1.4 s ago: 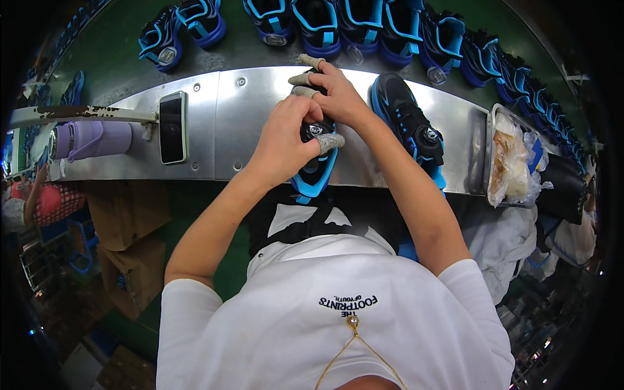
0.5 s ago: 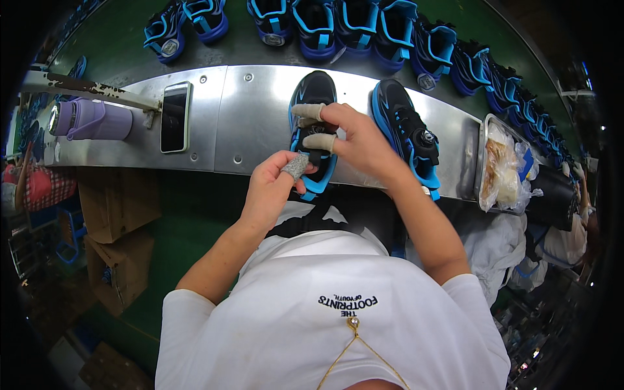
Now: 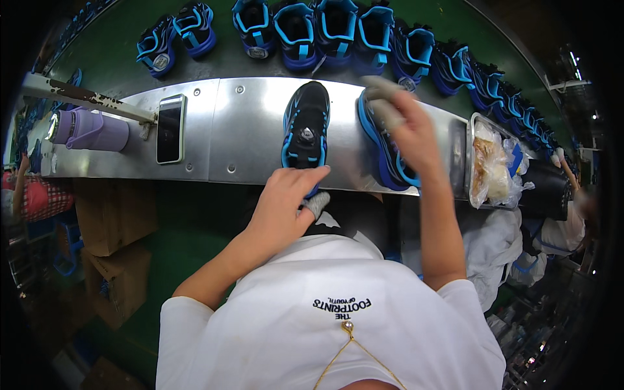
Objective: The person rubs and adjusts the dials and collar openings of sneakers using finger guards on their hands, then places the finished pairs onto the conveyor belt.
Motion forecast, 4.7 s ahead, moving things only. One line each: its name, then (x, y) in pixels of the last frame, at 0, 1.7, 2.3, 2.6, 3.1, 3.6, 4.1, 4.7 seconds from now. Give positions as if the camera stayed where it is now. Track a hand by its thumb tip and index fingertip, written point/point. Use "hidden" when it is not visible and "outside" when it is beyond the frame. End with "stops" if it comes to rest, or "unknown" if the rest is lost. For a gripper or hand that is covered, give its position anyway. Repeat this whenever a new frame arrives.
black and blue sneaker: (306, 129) (227, 12) (201, 27) stops
black and blue sneaker: (386, 141) (270, 16) (240, 21) stops
black and blue sneaker: (253, 27) (347, 23) (304, 123) (305, 127) (310, 131) stops
black and blue sneaker: (295, 37) (382, 39) (352, 143) (347, 153) (351, 154) (354, 162) stops
left hand: (313, 201)/(326, 172) (254, 42)/(243, 34) (291, 132)/(301, 100) (297, 125)/(308, 99) (293, 137)/(319, 122) (308, 160)/(329, 130) (330, 196)/(332, 136) (328, 179)/(328, 126)
right hand: (375, 107)/(371, 86) (372, 64)/(378, 52) (367, 186)/(360, 145) (349, 190)/(341, 142) (354, 153)/(352, 126) (355, 184)/(348, 155) (356, 181)/(350, 151) (347, 197)/(345, 165)

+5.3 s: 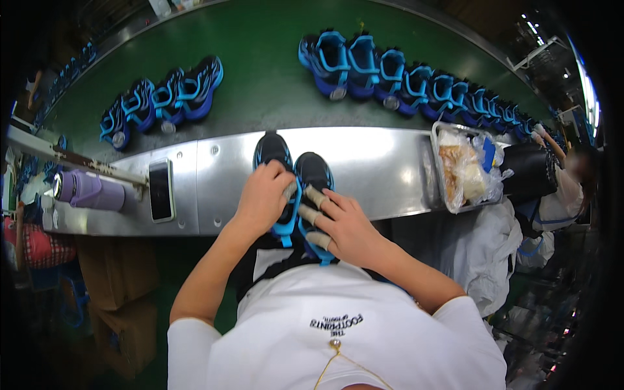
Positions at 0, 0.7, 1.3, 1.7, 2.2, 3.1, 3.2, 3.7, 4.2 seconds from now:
black and blue sneaker: (316, 203) (322, 201) (325, 200) (328, 195) (325, 198) stops
left hand: (283, 191)/(292, 181) (278, 191)/(284, 174) (281, 189)/(282, 176) (323, 232)/(332, 235) (327, 225)/(334, 219) (327, 223)/(333, 215) (327, 223)/(333, 214) (327, 222)/(334, 214) (274, 181)/(276, 169)
right hand: (313, 236)/(307, 211) (318, 219)/(306, 196) (317, 220)/(301, 197) (331, 217)/(316, 195) (330, 208)/(317, 182) (328, 211)/(316, 182) (330, 204)/(322, 179) (329, 211)/(320, 180) (335, 142)/(335, 127)

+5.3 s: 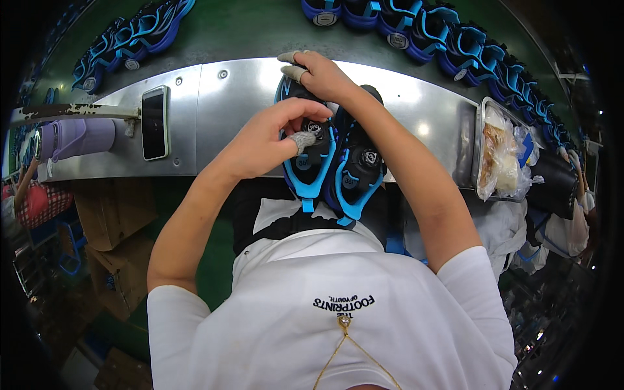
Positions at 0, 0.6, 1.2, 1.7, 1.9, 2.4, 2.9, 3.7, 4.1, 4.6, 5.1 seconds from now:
left hand: (314, 149)/(323, 117) (325, 150)/(318, 117) (314, 149)/(309, 122) (316, 146)/(318, 130) (270, 113)/(279, 107) (307, 136)/(289, 132) (310, 137)/(291, 129) (313, 141)/(289, 138) (286, 144)/(302, 123) (303, 141)/(314, 119) (301, 180)/(322, 166)
right hand: (285, 70)/(281, 60) (285, 72)/(280, 62) (285, 72)/(281, 63) (281, 74)/(279, 65) (300, 86)/(298, 57) (315, 151)/(313, 117) (315, 153)/(307, 113) (314, 148)/(307, 118) (320, 146)/(308, 105) (311, 125)/(302, 94) (389, 113)/(383, 89)

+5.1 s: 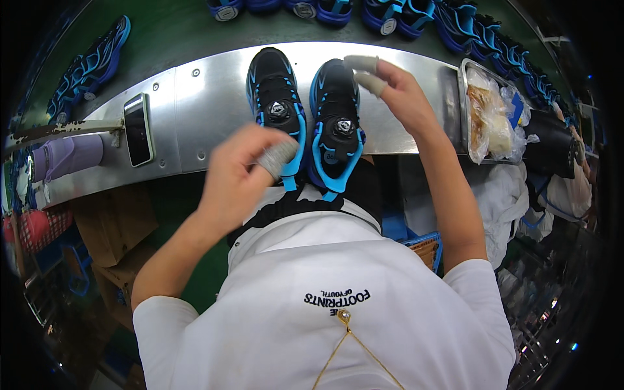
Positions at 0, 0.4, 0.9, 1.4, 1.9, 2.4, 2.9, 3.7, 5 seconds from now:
black and blue sneaker: (277, 112) (277, 112) (277, 112) (277, 112) (277, 112) (277, 112) (277, 112) (192, 87) (105, 57)
black and blue sneaker: (336, 125) (334, 129) (339, 130) (343, 129) (337, 128) (333, 128) (336, 130) (244, 85) (128, 44)
black and blue sneaker: (225, 8) (225, 8) (225, 8) (225, 8) (225, 8) (225, 8) (225, 8) (225, 8) outside
black and blue sneaker: (263, 5) (263, 5) (263, 5) (263, 5) (263, 5) (263, 5) (263, 5) (263, 5) outside
black and blue sneaker: (300, 7) (300, 7) (300, 7) (300, 7) (300, 7) (300, 7) (300, 7) (300, 7) outside
left hand: (274, 159)/(293, 142) (338, 157)/(348, 156) (335, 163)/(349, 150) (334, 171)/(341, 172) (329, 138)/(313, 135) (324, 147)/(326, 128) (308, 131)/(346, 124) (221, 128)/(217, 106) (201, 21)/(200, 6)
right hand: (356, 82)/(348, 60) (335, 136)/(317, 108) (340, 148)/(319, 109) (368, 119)/(371, 81) (326, 161)/(329, 103) (322, 156)/(324, 111) (335, 133)/(333, 97) (356, 87)/(352, 71) (411, 13)/outside

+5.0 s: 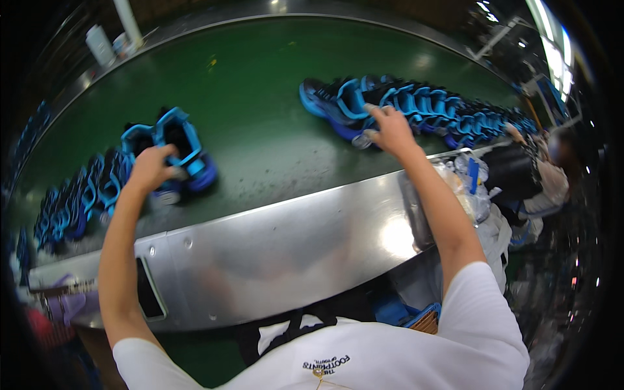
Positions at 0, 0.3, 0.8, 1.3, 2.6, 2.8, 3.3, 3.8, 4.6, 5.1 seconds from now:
black and blue sneaker: (148, 161) (235, 245) (258, 289) (259, 275) (247, 259) (249, 263) (271, 268) (257, 274) stops
black and blue sneaker: (185, 148) (288, 247) (304, 268) (306, 271) (300, 262) (300, 276) (318, 281) (306, 281) (309, 280) (311, 279)
black and blue sneaker: (336, 109) (318, 156) stops
left hand: (178, 175)/(173, 156) (272, 292)/(278, 280) (243, 274)/(230, 250) (254, 283)/(258, 257) (280, 281)/(284, 266) (279, 266)/(276, 253) (291, 275)/(296, 269) (253, 276)/(260, 248) (248, 275)/(257, 248) (249, 274)/(252, 252)
right hand: (366, 129)/(368, 110) (309, 250)/(282, 207) (322, 261)/(296, 245) (322, 276)/(304, 257) (319, 286)/(308, 277) (322, 289)/(307, 266) (318, 283)/(309, 270) (314, 295)/(296, 276) (313, 288)/(298, 268) (314, 295)/(298, 271)

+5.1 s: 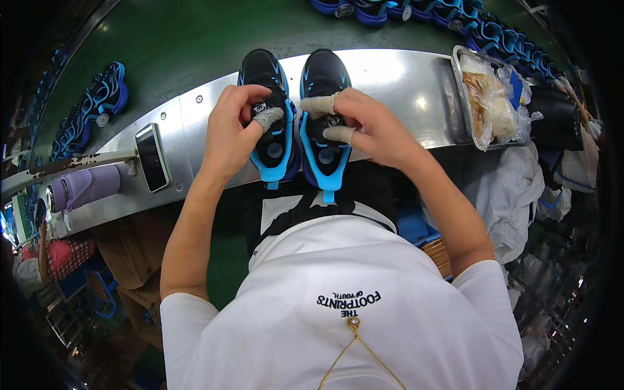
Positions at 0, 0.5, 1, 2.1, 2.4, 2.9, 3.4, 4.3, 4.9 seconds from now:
left hand: (259, 120)/(265, 94) (323, 157)/(334, 157) (326, 146)/(335, 146) (328, 147)/(340, 144) (328, 148)/(341, 145) (328, 144)/(340, 141) (321, 153)/(329, 156) (316, 143)/(320, 117) (311, 128)/(342, 100)
right hand: (328, 141)/(310, 106) (330, 128)/(320, 88) (339, 100)/(323, 72) (334, 128)/(321, 97) (328, 132)/(315, 97) (328, 128)/(318, 96) (357, 106)/(362, 67) (325, 150)/(322, 91) (335, 119)/(334, 81)

